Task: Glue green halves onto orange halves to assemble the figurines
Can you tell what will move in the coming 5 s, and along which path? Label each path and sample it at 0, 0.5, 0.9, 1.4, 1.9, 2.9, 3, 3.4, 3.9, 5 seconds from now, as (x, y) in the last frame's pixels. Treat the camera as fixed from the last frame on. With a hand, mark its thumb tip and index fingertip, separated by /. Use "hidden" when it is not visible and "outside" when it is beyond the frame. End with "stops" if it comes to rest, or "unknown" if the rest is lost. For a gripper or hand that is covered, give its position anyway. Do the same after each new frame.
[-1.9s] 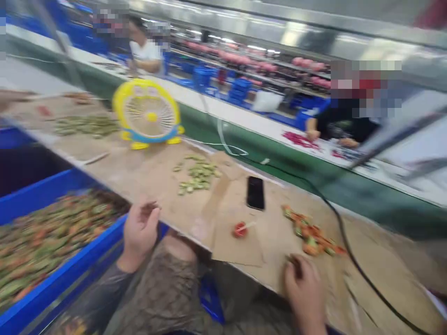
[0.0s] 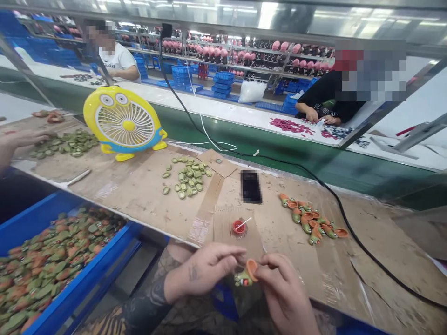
orange figurine half with green head: (247, 274) (219, 229) (217, 224) (216, 227) (216, 229) (215, 221) (216, 221) (215, 223) (212, 217) (215, 223)
left hand: (239, 262)/(248, 262) (228, 236)/(227, 226) (228, 234)/(226, 224) (228, 237)/(227, 227) (228, 237)/(229, 228) (225, 230)/(225, 222) (225, 230)/(225, 221) (223, 229)/(226, 221) (222, 227)/(225, 211) (224, 235)/(228, 222)
right hand: (266, 274)/(253, 271) (245, 219)/(244, 218) (243, 223)/(239, 225) (242, 226)/(239, 230) (241, 223)/(238, 229) (248, 220)/(245, 224) (247, 220)/(244, 224) (242, 222)/(238, 225) stops

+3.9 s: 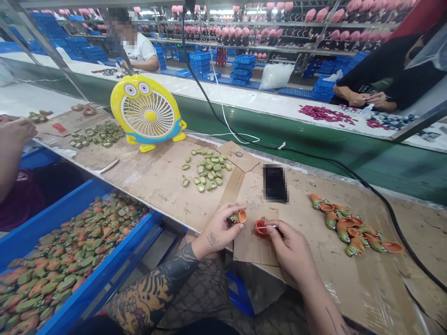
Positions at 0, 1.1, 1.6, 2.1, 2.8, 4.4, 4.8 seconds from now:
orange figurine half with green head: (239, 217) (242, 224) (239, 217) (238, 220) (235, 223) (232, 242) (331, 310)
green oval figurine half: hidden hidden hidden hidden hidden (307, 243) (377, 334)
thin white glue applicator stick: (266, 227) (262, 222) (268, 227) (257, 217) (253, 219) hidden (266, 222)
left hand: (244, 225)/(248, 208) (246, 233)/(251, 220) (243, 221)/(241, 214) (243, 225)/(238, 219) (242, 225)/(235, 223) (240, 254)/(234, 241) outside/(329, 302)
right hand: (267, 224)/(262, 227) (267, 221)/(262, 224) (270, 224)/(267, 229) (261, 213)/(257, 219) (261, 215)/(256, 220) (295, 252)/(292, 229) outside/(373, 313)

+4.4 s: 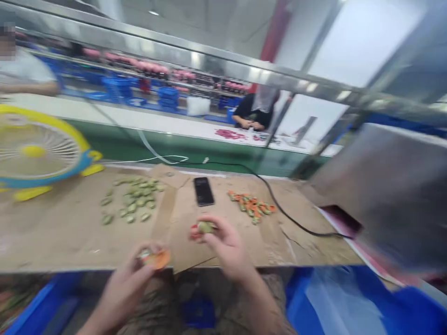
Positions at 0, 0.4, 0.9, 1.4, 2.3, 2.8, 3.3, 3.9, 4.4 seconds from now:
orange figurine half with green head: (155, 258) (221, 264) (224, 264) (221, 274) (129, 272) outside hidden hidden hidden
orange figurine half with green head: (256, 217) (256, 217) (256, 217) (256, 217) (256, 217) (256, 217) (256, 217) (222, 251) (173, 240)
green oval figurine half: (205, 227) (244, 261) (234, 265) (229, 272) (132, 278) outside hidden hidden hidden
left hand: (161, 264)/(160, 258) (228, 279)/(221, 259) (232, 285)/(228, 259) (229, 297)/(225, 269) (132, 269)/(134, 264) outside outside (207, 271)/(207, 249) (180, 242)/(180, 231)
right hand: (199, 238)/(196, 222) (243, 274)/(243, 251) (231, 274)/(233, 260) (227, 275)/(228, 269) (233, 239)/(237, 230) unknown

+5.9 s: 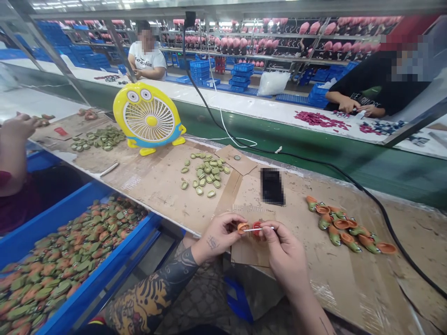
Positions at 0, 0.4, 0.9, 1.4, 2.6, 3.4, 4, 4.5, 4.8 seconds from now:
thin white glue applicator stick: (257, 229) (262, 227) (270, 225) (260, 228) (261, 230) (268, 227) (259, 226) (257, 224) (268, 228)
right hand: (264, 225)/(259, 229) (272, 226)/(265, 228) (275, 223)/(271, 226) (266, 223)/(261, 227) (267, 225)/(262, 230) (271, 223)/(268, 227) (265, 221)/(261, 227) (267, 220)/(263, 224) (272, 222)/(269, 223)

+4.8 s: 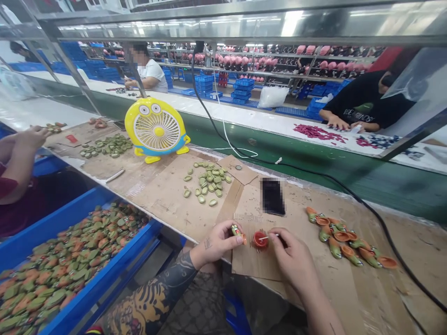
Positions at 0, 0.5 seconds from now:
right hand: (271, 232)/(269, 232) (317, 227)/(326, 231)

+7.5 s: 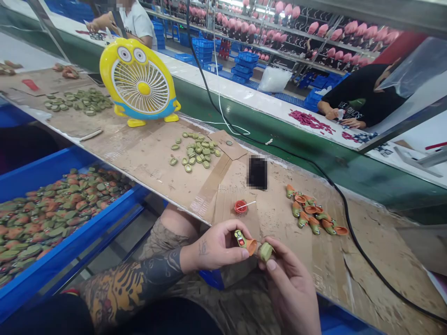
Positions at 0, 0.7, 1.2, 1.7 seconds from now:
green oval figurine half: (265, 251) (279, 242) (283, 243) (255, 247)
left hand: (253, 256)/(250, 240) (254, 245)/(248, 232) (248, 248)/(245, 234) (252, 256)/(249, 239)
right hand: (266, 259)/(268, 242) (280, 245)/(281, 243) (279, 244)/(279, 240) (254, 259)/(258, 244)

